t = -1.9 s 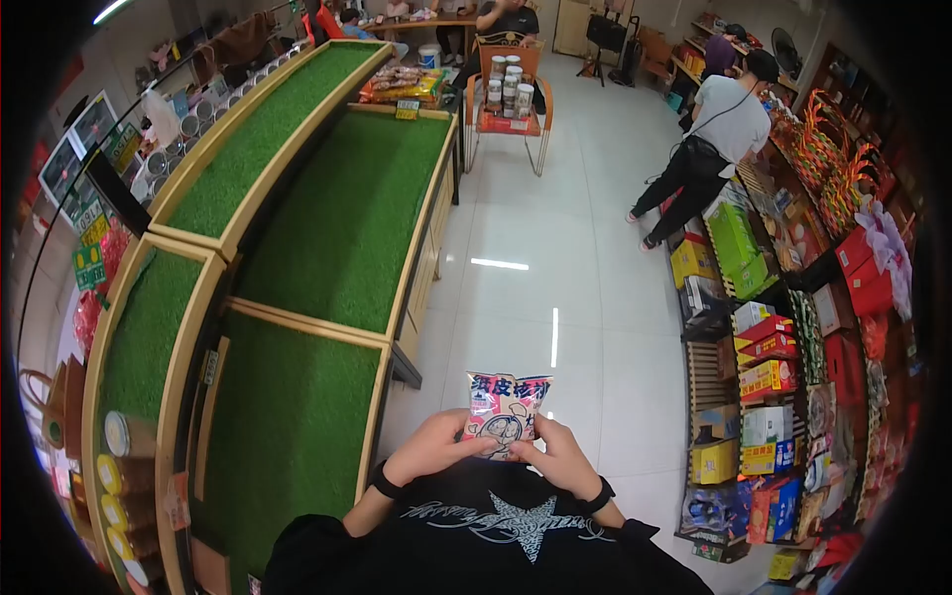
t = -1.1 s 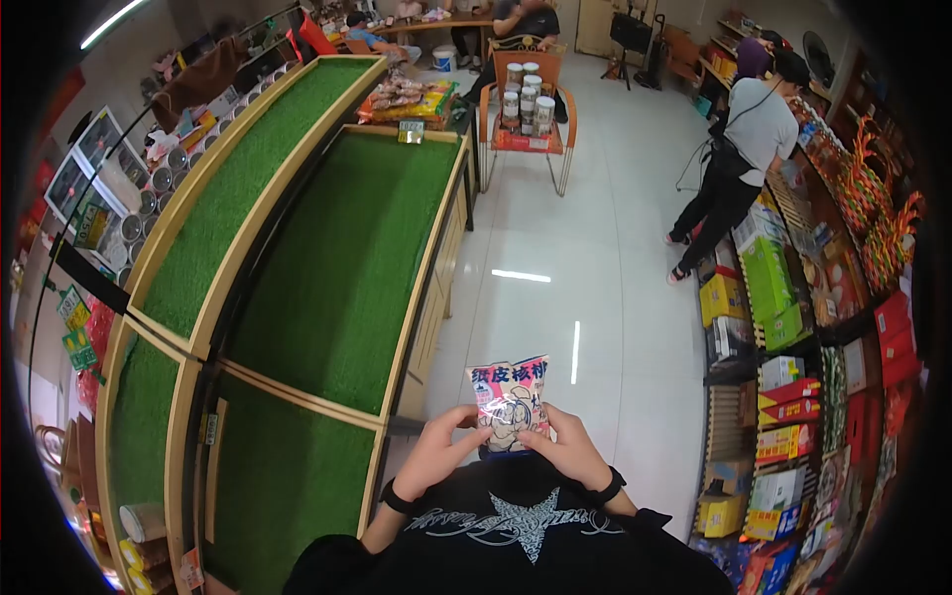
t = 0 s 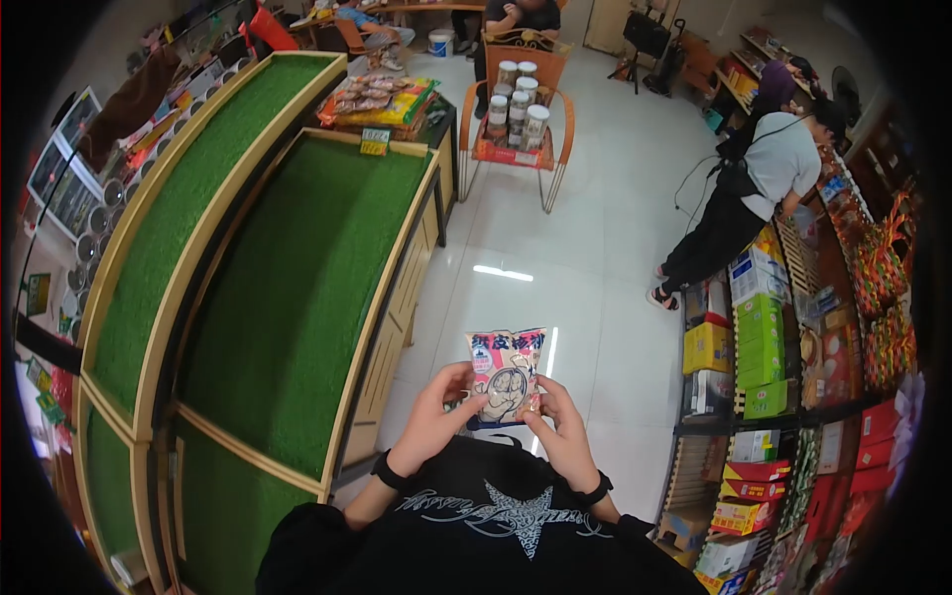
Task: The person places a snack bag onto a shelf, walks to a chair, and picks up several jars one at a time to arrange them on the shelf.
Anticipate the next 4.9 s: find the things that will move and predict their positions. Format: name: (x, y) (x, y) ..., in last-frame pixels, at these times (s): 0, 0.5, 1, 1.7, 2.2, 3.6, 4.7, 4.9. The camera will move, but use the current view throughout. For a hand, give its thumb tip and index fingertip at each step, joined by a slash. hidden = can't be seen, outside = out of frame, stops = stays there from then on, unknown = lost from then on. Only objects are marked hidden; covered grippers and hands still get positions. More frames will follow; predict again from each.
pink and blue walnut snack bag: (506, 376) (449, 280) (457, 202) (525, 145) (498, 87) (409, 57) (399, 82) (399, 79)
left hand: (483, 401)/(474, 368) (433, 303)/(420, 267) (447, 225)/(428, 196) (518, 161)/(497, 142) (489, 99)/(475, 85) (417, 60)/(401, 63) (399, 81)/(401, 87) (395, 88)/(397, 96)
right hand: (524, 414)/(536, 377) (472, 319)/(480, 283) unknown

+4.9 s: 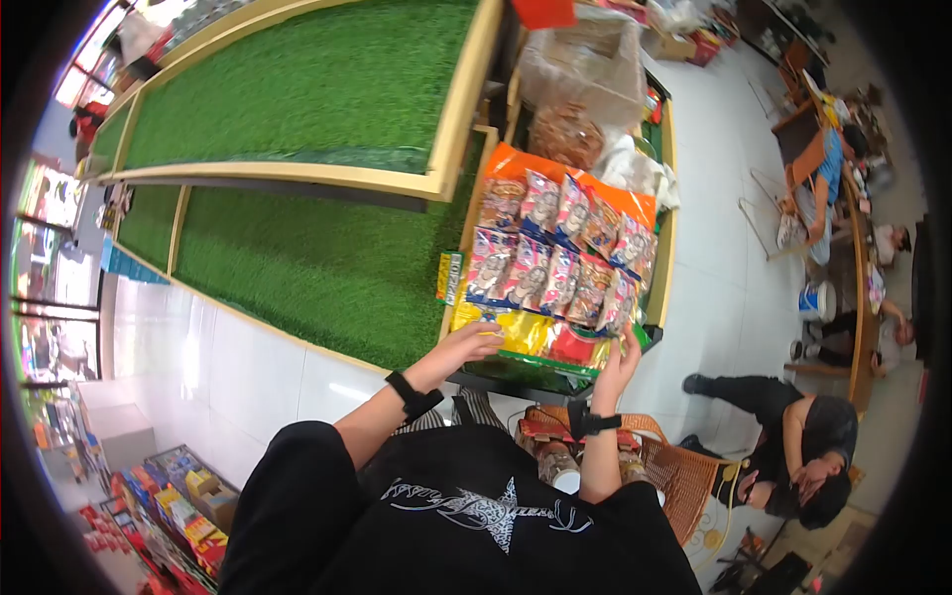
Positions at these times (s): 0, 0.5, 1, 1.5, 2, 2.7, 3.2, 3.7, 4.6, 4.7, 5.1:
left hand: (487, 331)/(500, 328) (288, 398)/(298, 380) (210, 479)/(210, 465) (208, 492)/(206, 482) (158, 432)/(157, 426) (134, 400)/(134, 394) (100, 394)/(96, 383) (56, 346)/(53, 339) (55, 303)/(49, 294) (54, 306)/(49, 299) (51, 321)/(46, 316)
right hand: (615, 342)/(624, 330) (401, 376)/(398, 366) (253, 428)/(247, 423) (207, 422)/(203, 419) (157, 360)/(155, 359) (139, 345)/(138, 345) (123, 350)/(122, 349) (113, 336)/(112, 336) (106, 298)/(105, 298) (105, 297)/(105, 297) (94, 307)/(93, 305)

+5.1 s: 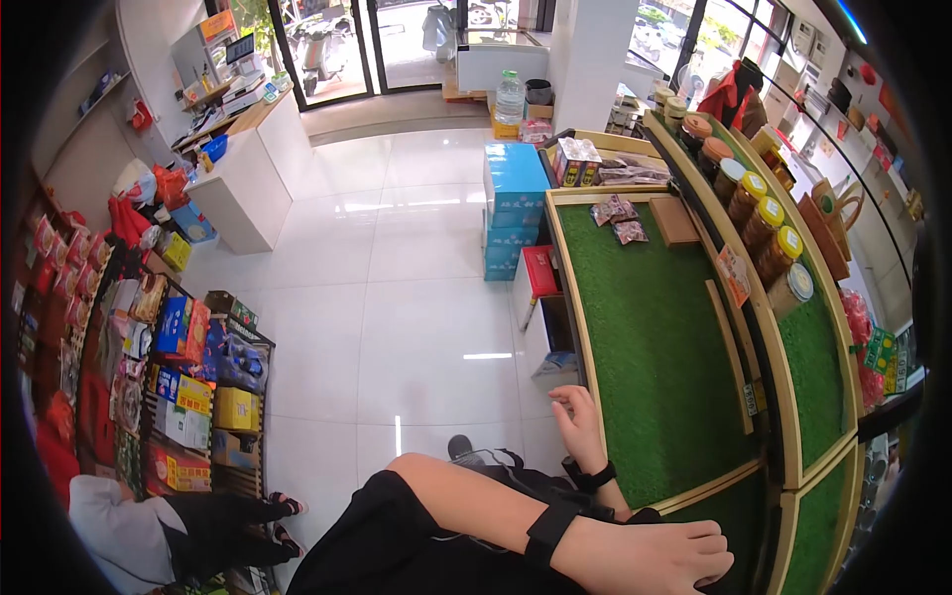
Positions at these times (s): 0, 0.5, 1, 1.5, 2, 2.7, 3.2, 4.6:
pink and blue walnut snack bag: (602, 213) (602, 213) (602, 213) (602, 213) (602, 213) (607, 213) (601, 223) (451, 470)
left hand: outside (629, 503)/(674, 514) (692, 271)/(719, 264) (700, 230)/(727, 225) (594, 183)/(604, 181) (601, 200)/(604, 203) (591, 215)/(601, 215) (466, 449)/(494, 489)
right hand: (556, 407)/(555, 396) (518, 361)/(517, 353) (553, 258)/(552, 249) (607, 245)/(606, 240) (634, 235)/(638, 233) (600, 220)/(609, 236) (591, 221)/(602, 230) (426, 448)/(426, 482)

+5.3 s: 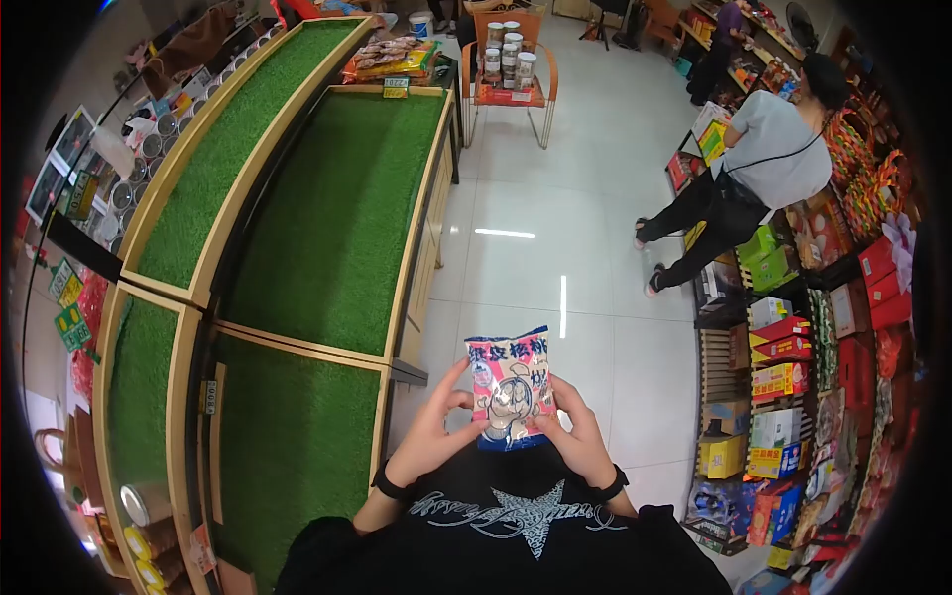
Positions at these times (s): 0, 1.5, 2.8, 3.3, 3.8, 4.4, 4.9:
pink and blue walnut snack bag: (510, 388) (526, 104) (500, 24) (477, 12) (439, 3) (415, 14) (401, 27)
left hand: (488, 427)/(462, 359) (524, 139)/(494, 109) (504, 47)/(482, 35) (481, 31)/(461, 24) (446, 18)/(424, 14) (429, 25)/(404, 31) (412, 34)/(392, 39)
right hand: (536, 418)/(543, 375) (548, 139)/(547, 114) (522, 47)/(515, 33) (495, 32)/(491, 25) (456, 18)/(451, 14) (428, 22)/(418, 25) (413, 36)/(406, 37)

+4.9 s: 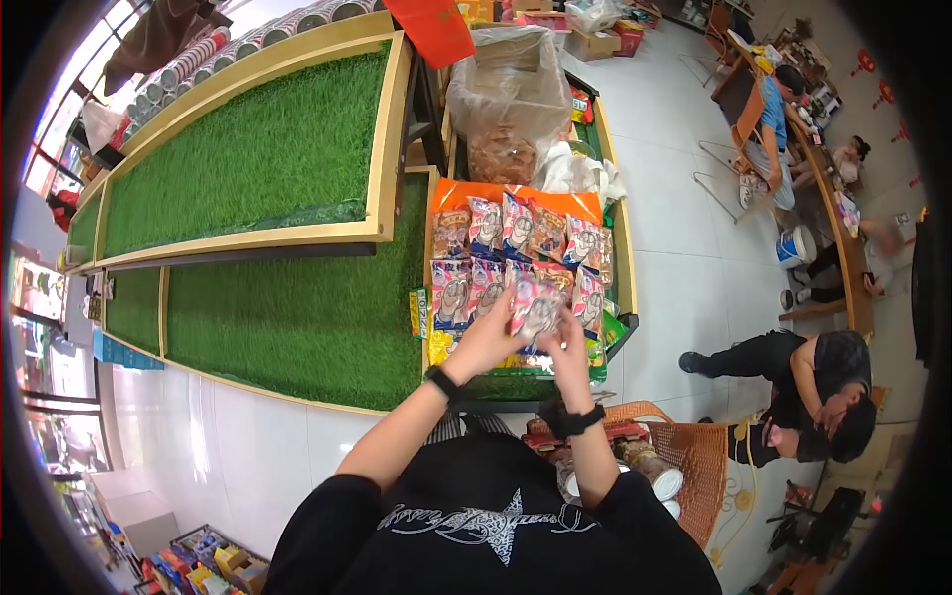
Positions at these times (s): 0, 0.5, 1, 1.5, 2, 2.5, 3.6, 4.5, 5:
pink and blue walnut snack bag: (535, 305) (545, 287) (488, 328) hidden hidden hidden hidden hidden hidden
left hand: (524, 341)/(510, 284) (495, 351)/(477, 307) (305, 465)/(289, 444) (249, 556)/(237, 546) (266, 586)/(258, 580) (200, 533)/(195, 526) (136, 483)/(133, 477) (110, 442)/(108, 439) (102, 415)/(102, 412)
right hand: (541, 337)/(560, 309) (546, 329)/(566, 299) (413, 393)/(412, 365) (272, 497)/(261, 486) (232, 515)/(225, 511) (187, 440)/(184, 438) (134, 428)/(134, 428) (108, 390)/(105, 384) (101, 381)/(99, 377)

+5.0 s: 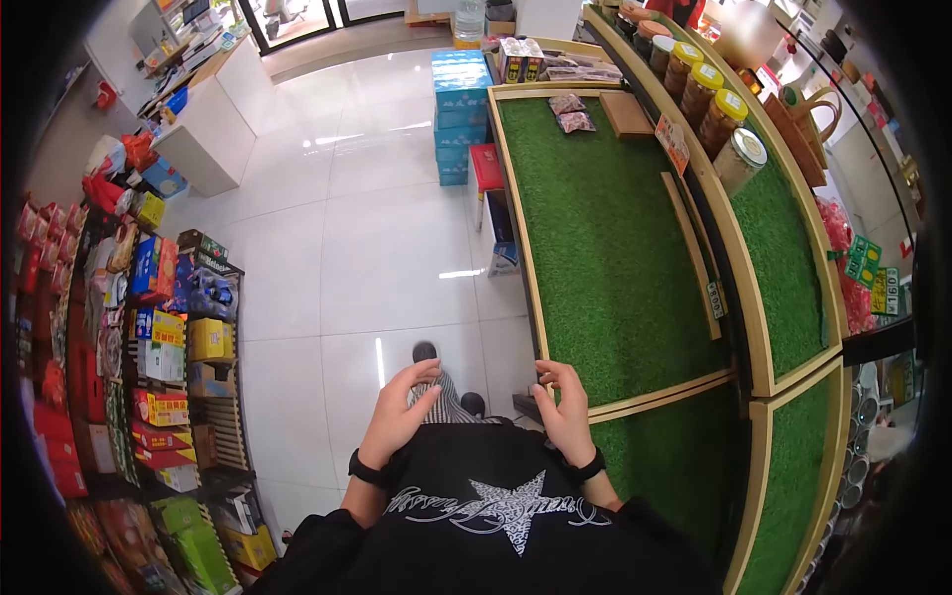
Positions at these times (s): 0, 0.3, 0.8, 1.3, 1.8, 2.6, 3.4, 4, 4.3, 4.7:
pink and blue walnut snack bag: (574, 122) (574, 122) (574, 122) (574, 122) (574, 122) (574, 122) (574, 122) (569, 129) (552, 119) (554, 89)
left hand: (437, 390)/(436, 363) (416, 307)/(418, 281) (357, 215)/(363, 196) (362, 180)/(368, 166) (430, 87)/(434, 77) (495, 56)/(505, 54) (534, 86)/(542, 90) (552, 127)/(556, 129) (535, 120)/(540, 124) (521, 90)/(536, 98)
right hand: (538, 389)/(541, 366) (526, 323)/(529, 302) (460, 219)/(465, 200) (448, 162)/(453, 148) (521, 97)/(525, 89) (547, 93)/(556, 91) (545, 116)/(558, 124) (557, 139)/(562, 150) (533, 134)/(533, 135) (526, 101)/(526, 108)

